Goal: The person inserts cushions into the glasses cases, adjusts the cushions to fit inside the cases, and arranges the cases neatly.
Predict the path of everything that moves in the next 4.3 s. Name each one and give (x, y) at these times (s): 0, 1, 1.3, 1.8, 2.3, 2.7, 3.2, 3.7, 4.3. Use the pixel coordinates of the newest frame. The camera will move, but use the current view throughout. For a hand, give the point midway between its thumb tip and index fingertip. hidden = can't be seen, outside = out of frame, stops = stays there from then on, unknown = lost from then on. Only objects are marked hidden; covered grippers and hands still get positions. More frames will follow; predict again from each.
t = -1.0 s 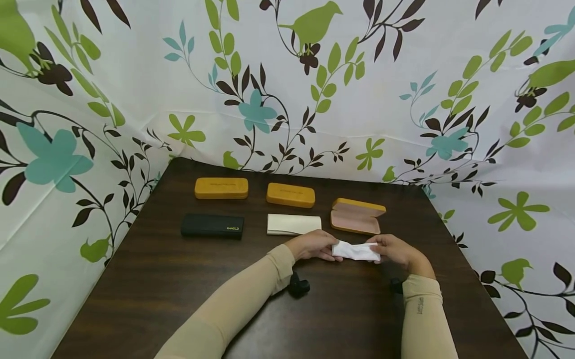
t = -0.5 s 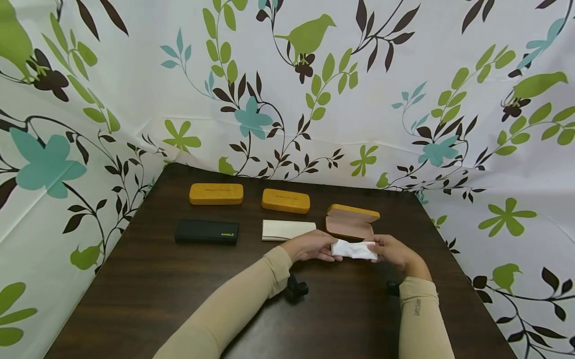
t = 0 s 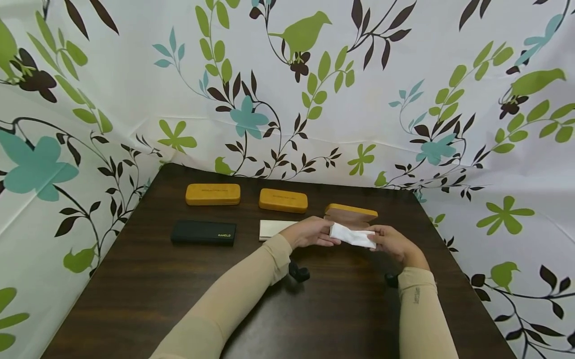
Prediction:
left hand: (337, 229) (328, 218) (326, 218) (324, 217) (322, 208) (333, 208) (335, 215) (333, 213) (332, 219)
right hand: (365, 238) (366, 228) (366, 229) (370, 228) (378, 221) (376, 212) (370, 215) (376, 218) (378, 224)

